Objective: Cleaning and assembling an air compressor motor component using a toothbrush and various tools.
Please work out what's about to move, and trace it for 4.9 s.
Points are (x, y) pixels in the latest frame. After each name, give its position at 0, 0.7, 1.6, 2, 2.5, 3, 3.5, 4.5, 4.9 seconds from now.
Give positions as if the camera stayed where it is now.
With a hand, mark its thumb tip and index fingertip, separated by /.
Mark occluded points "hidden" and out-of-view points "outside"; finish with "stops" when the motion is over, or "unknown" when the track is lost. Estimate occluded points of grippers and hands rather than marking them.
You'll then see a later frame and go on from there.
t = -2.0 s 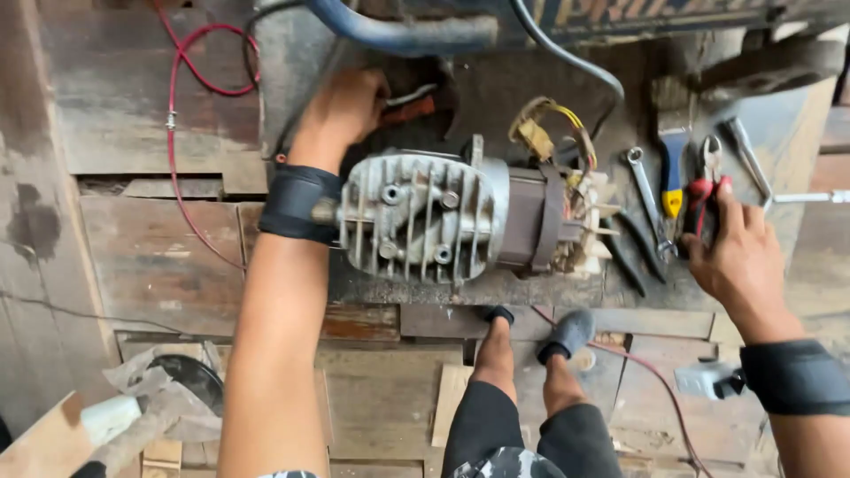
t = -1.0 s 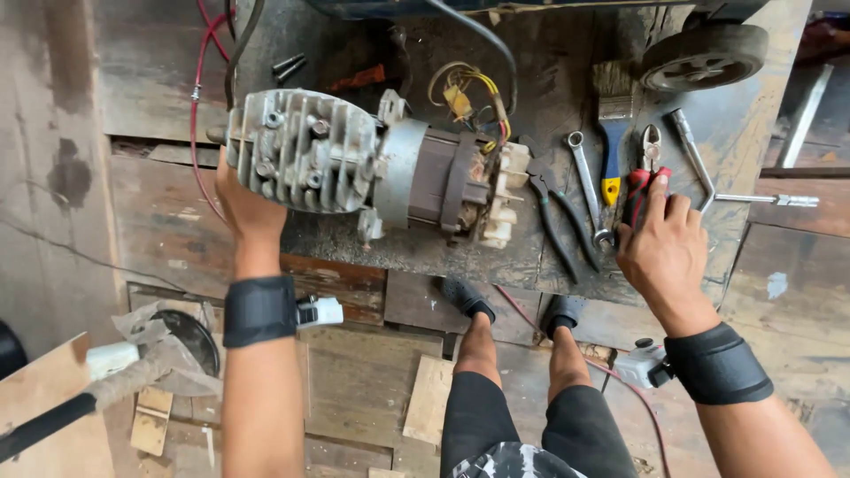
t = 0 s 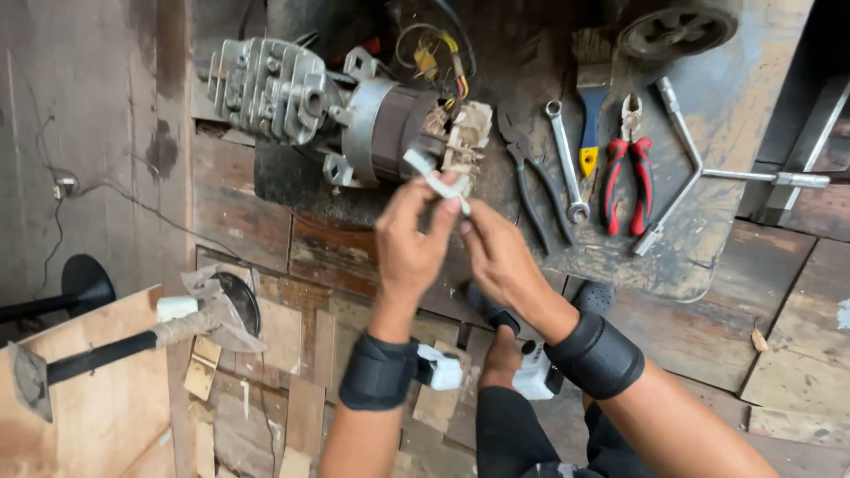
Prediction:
white and purple toothbrush: (449, 194) (442, 203) (440, 215) (432, 223) (432, 223) (435, 223) (438, 205) (434, 221) (436, 220)
left hand: (453, 197)/(449, 174) (412, 185)/(403, 122) (396, 168)/(401, 122) stops
right hand: (463, 218)/(455, 197) (445, 231)/(446, 215) (440, 238)/(447, 220) (434, 243)/(440, 224) (431, 246)/(434, 234) (434, 243)/(438, 231) (436, 230)/(439, 221) (432, 238)/(435, 227) (438, 241)/(440, 233)

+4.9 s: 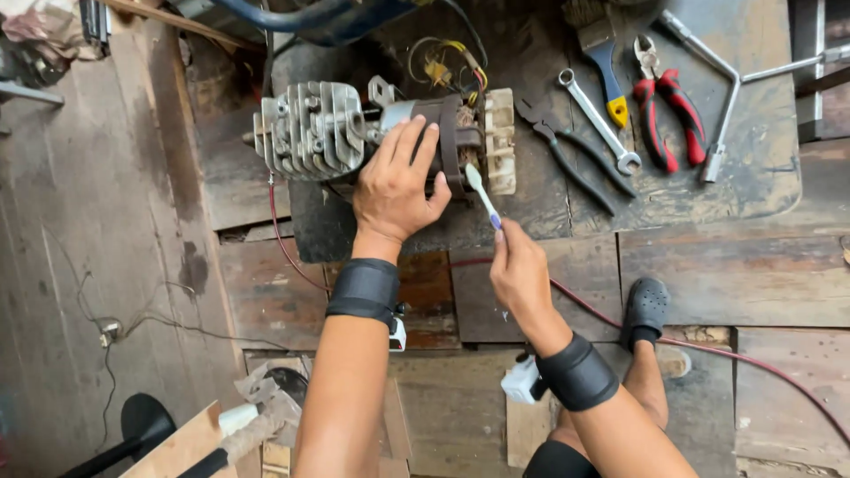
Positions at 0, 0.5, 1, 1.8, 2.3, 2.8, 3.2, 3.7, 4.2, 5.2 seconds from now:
white and purple toothbrush: (490, 211) (486, 196) (545, 201) (551, 196) (543, 213) (566, 216) (567, 200) (552, 199) (558, 187) (530, 181)
air compressor motor with finned cylinder head and white fan: (382, 133) (386, 135) (387, 137) (385, 147) (386, 136) (391, 138) (389, 132) (384, 146) (389, 146) (413, 132)
left hand: (438, 173)/(433, 124) (439, 173)/(434, 124) (437, 176)/(433, 129) (441, 180)/(436, 135) (478, 192)/(431, 142) (479, 187)/(431, 145) (481, 182)/(439, 137) (453, 183)/(425, 135) (451, 112)/(428, 110) (521, 131)/(474, 100)
right hand: (499, 231)/(498, 223) (498, 220)/(495, 212) (555, 225)/(551, 216) (565, 217)/(563, 220) (548, 229)/(544, 233) (575, 235)/(571, 229) (573, 220)/(569, 220) (566, 215)/(562, 197) (577, 208)/(572, 195) (543, 199)/(539, 189)

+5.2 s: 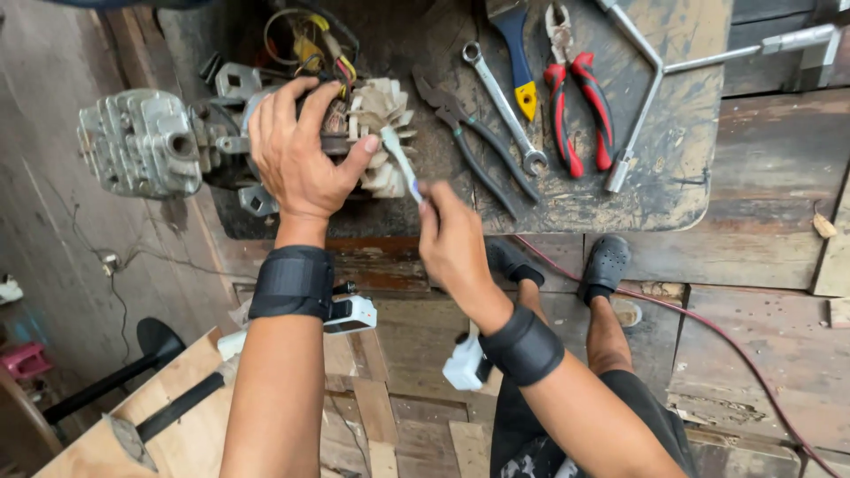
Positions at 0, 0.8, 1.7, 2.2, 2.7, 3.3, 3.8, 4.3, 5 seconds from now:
white and purple toothbrush: (412, 181) (431, 157) (428, 173) (419, 183) (435, 185) (418, 152) (409, 118) (426, 124) (423, 138)
right hand: (425, 202)/(423, 189) (466, 166)/(450, 158) (445, 196)/(444, 185) (437, 204)/(432, 192) (453, 201)/(448, 191) (446, 174)/(438, 161) (432, 144)/(429, 135) (448, 155)/(441, 135) (451, 167)/(441, 149)

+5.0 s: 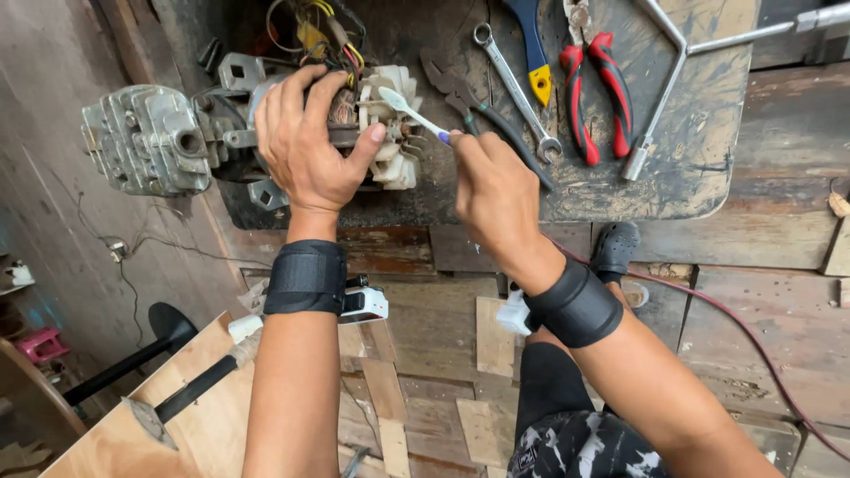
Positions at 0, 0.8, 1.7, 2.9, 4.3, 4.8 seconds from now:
white and purple toothbrush: (436, 130) (407, 97) (440, 139) (418, 136) (421, 119) (427, 115)
air compressor motor with finned cylinder head and white fan: (250, 135) (248, 137) (246, 138) (234, 142) (239, 136) (234, 144)
right hand: (465, 160)/(455, 142) (441, 106)/(436, 106) (463, 157)/(455, 142) (449, 150)/(438, 136) (450, 135)/(442, 124) (464, 125)/(460, 117)

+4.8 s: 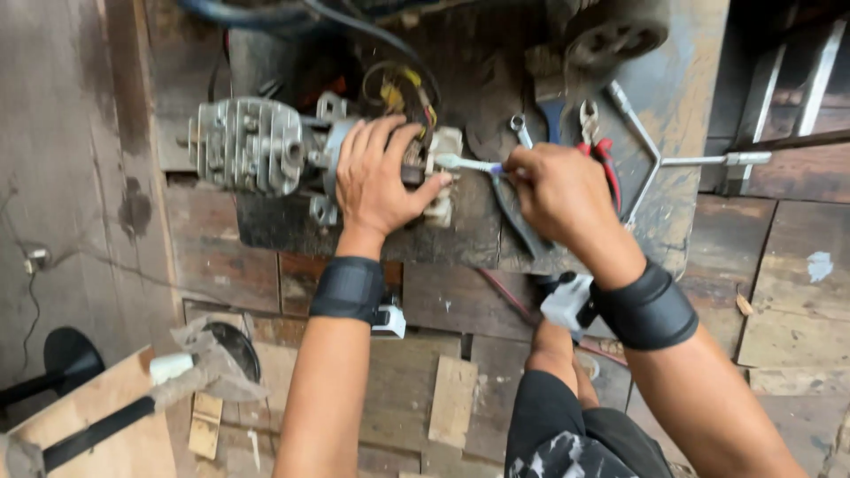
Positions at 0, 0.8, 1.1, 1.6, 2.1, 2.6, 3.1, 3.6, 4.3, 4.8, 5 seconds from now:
white and purple toothbrush: (486, 166) (493, 154) (503, 163) (487, 164) (482, 164) (484, 167) (469, 157) (476, 161) (503, 159) (493, 162) (486, 170)
left hand: (452, 173)/(418, 127) (452, 164)/(417, 129) (447, 161)/(417, 133) (447, 160)/(419, 130) (446, 152)/(417, 134) (450, 169)/(420, 122) (447, 161)/(417, 127) (444, 165)/(420, 127) (442, 178)/(419, 126) stops
right hand: (515, 178)/(512, 172) (523, 164)/(523, 161) (528, 178)/(526, 172) (512, 179)/(513, 174) (504, 180)/(508, 177) (504, 182)/(506, 178) (489, 173)/(490, 172) (497, 176)/(499, 172) (528, 167)/(527, 164) (521, 173)/(520, 172) (510, 182)/(508, 176)

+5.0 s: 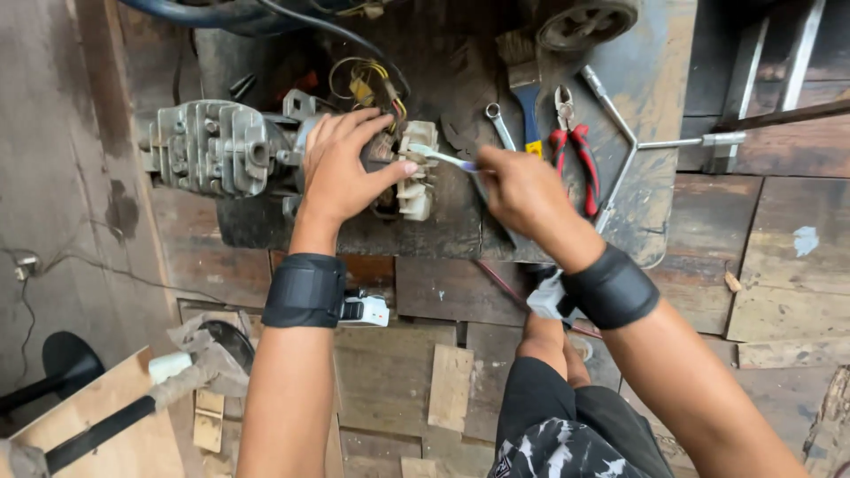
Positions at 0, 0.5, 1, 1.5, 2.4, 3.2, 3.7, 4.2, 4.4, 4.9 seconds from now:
white and purple toothbrush: (460, 162) (480, 149) (462, 152) (473, 170) (457, 149) (451, 159) (469, 162) (477, 161) (464, 161) (460, 147)
left hand: (415, 170)/(389, 119) (414, 176)/(389, 113) (421, 166)/(379, 108) (419, 158)/(385, 115) (424, 167)/(378, 102) (426, 170)/(367, 95) stops
right hand: (485, 174)/(482, 168) (502, 163)/(512, 166) (481, 165)/(496, 168) (492, 184)/(497, 181) (477, 159)/(479, 157) (474, 170)/(477, 165) (485, 175)/(499, 177) (496, 173)/(506, 172) (481, 173)/(492, 174) (477, 158)/(489, 157)

